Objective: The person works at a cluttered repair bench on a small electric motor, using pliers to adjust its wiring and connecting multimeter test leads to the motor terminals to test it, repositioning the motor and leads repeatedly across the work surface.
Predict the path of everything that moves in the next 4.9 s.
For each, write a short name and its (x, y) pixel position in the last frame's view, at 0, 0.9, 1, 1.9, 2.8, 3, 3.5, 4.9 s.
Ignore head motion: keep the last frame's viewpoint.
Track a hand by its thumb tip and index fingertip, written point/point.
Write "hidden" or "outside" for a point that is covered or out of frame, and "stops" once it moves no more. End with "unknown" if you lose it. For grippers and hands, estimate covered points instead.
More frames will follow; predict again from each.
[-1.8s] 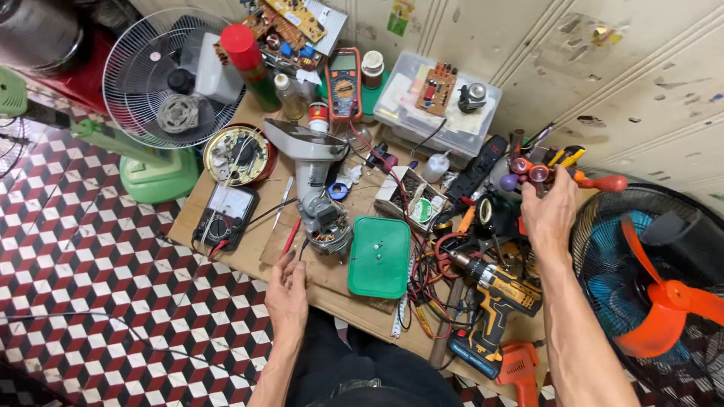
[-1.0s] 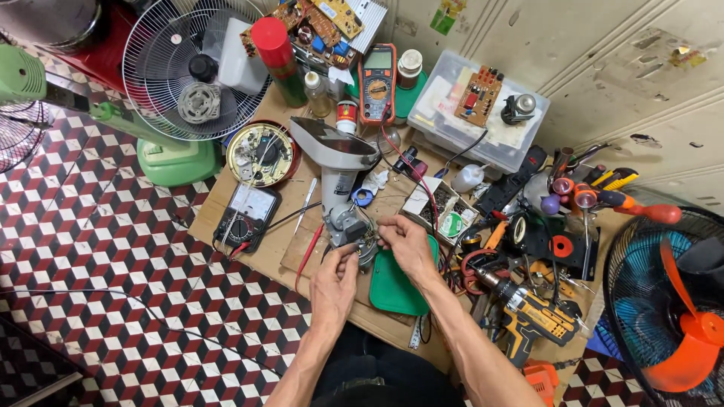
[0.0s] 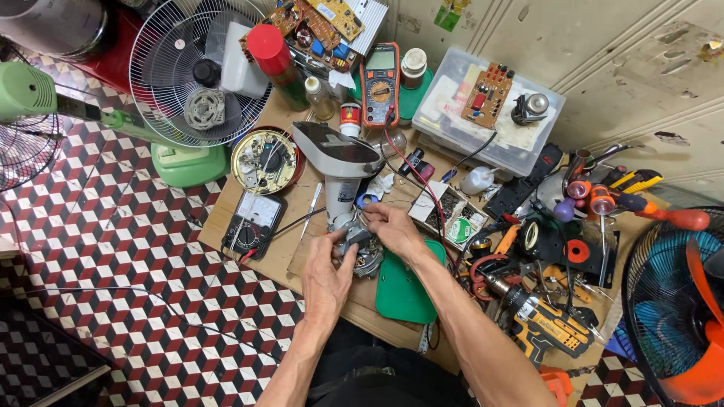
grey fan motor with housing and wires: (352, 230) (349, 232) (348, 234) (347, 236) (354, 243) (356, 244) (355, 243) (352, 237)
left hand: (355, 249)/(341, 234) (354, 259)/(349, 243) (367, 262)/(363, 247) (371, 260)/(363, 245) (355, 248)/(346, 236) (355, 248)/(346, 236) (356, 247)/(347, 236) (369, 272)/(367, 263)
right hand: (369, 228)/(364, 210) (389, 246)/(388, 237) (389, 248)/(387, 238) (384, 249)/(384, 244) (378, 258)/(379, 245) (382, 253)/(383, 246) (384, 278)/(378, 261) (386, 244)/(384, 238)

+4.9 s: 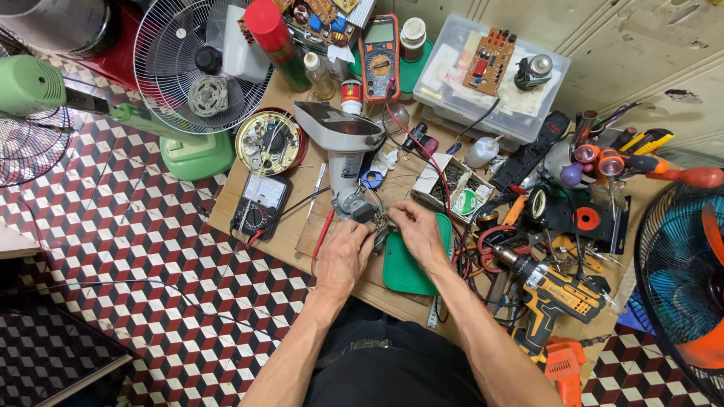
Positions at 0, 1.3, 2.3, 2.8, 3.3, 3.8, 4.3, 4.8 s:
helping-hands magnifier stand: (541, 211) (541, 211) (541, 211) (541, 211) (541, 211) (541, 211) (541, 211) (564, 265)
left hand: (374, 238)/(371, 229) (379, 229)/(369, 223) (363, 234)/(359, 223) stops
right hand: (392, 213)/(389, 209) (467, 326)/(474, 316) (498, 269)/(499, 263) (480, 265)/(498, 275) (486, 281)/(481, 279) (491, 302)/(500, 294) (564, 285)/(567, 278) (545, 271)/(552, 251)

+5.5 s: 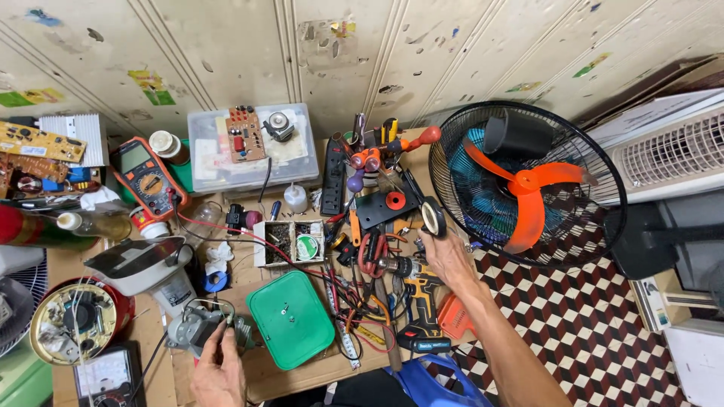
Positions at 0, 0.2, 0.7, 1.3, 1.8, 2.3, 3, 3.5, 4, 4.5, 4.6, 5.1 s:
grey fan motor with housing and wires: (193, 327) (195, 327) (197, 328) (205, 311) (212, 321) stops
helping-hands magnifier stand: (436, 224) (445, 218) (425, 242) (421, 237) (454, 248) (442, 241) (442, 258) (449, 238) (520, 190) (513, 178) (508, 178) (511, 184)
yellow and black cordless drill: (420, 285) (420, 285) (420, 285) (420, 285) (420, 285) (420, 285) (420, 285) (420, 285) (420, 285) (420, 285) (420, 285) (436, 287)
left hand: (229, 333)/(224, 323) (229, 333)/(223, 323) (229, 330)/(225, 321) (239, 320)/(233, 310) (274, 341)/(239, 319) (412, 278)/(404, 268) (404, 232)/(402, 224) (457, 321)/(465, 310) (430, 302)/(427, 295) (385, 281)/(379, 275) (383, 283)/(378, 277) (397, 288)/(394, 282)
right hand: (422, 235)/(426, 238) (427, 230)/(428, 234) (428, 223)/(418, 225) (436, 217)/(422, 227) (479, 217)/(454, 215) (466, 215)/(445, 215) (455, 226)/(453, 238) (473, 217)/(455, 227) (591, 181)/(572, 183) (554, 167)/(540, 169) (552, 166)/(534, 170) (414, 240)/(413, 227)

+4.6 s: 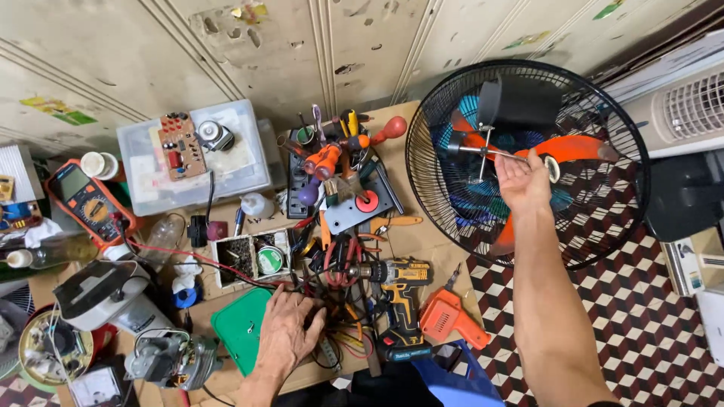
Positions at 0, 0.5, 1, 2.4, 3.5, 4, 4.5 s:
grey fan motor with housing and wires: (158, 356) (158, 356) (158, 356) (151, 363) (143, 367) stops
orange-handled cutting pliers: hidden hidden (372, 256) (245, 380) (203, 319) (201, 326) (222, 338)
yellow and black cordless drill: (400, 286) (400, 296) (381, 287) stops
left hand: (321, 313)/(317, 305) (333, 320)/(332, 312) (307, 339)/(305, 332) (179, 364)/(168, 370) (175, 376)/(156, 375) (186, 368)/(169, 373) (172, 366)/(152, 374)
right hand: (536, 149)/(516, 153) (370, 249)/(370, 234) (392, 267)/(394, 259) (244, 395)/(257, 394) (195, 349)/(199, 338) (199, 340)/(201, 339) (216, 349)/(233, 345)

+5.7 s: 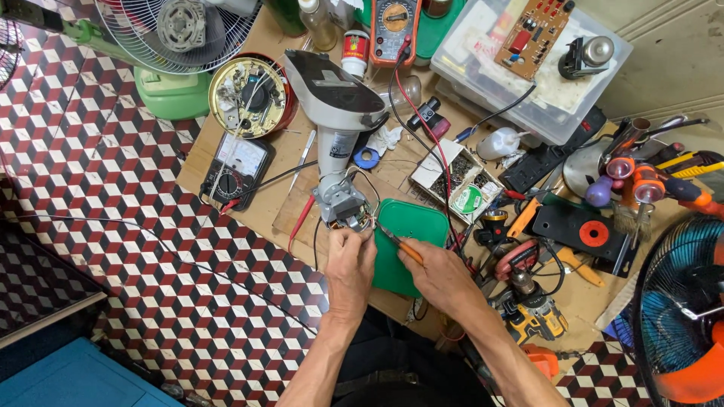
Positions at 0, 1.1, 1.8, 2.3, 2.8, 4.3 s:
orange-handled cutting pliers: (402, 245) (402, 221) (399, 215) (399, 226) (421, 243) hidden
right hand: (402, 252)/(398, 237) (400, 218)/(420, 238) (399, 218)/(419, 232) (400, 238)/(422, 246) (419, 251)/(427, 260) (380, 223)/(381, 226)

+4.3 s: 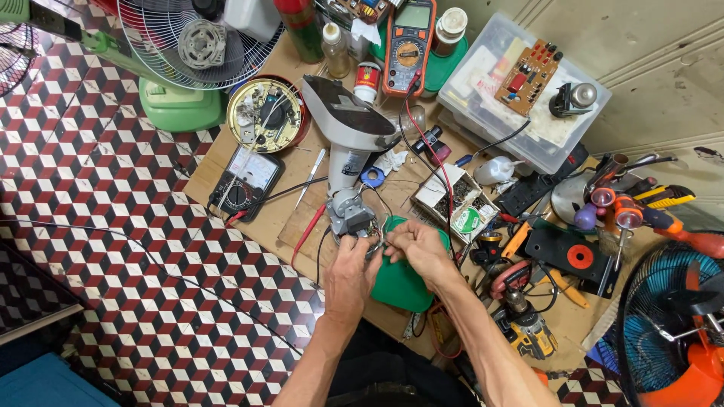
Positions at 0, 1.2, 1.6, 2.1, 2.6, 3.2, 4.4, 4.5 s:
right hand: (389, 238)/(390, 241) (386, 236)/(385, 236) (422, 206)/(418, 198) (423, 211)/(420, 200) (407, 201)/(398, 197) (423, 195)/(410, 191) (391, 233)/(387, 228) (391, 230)/(385, 223)

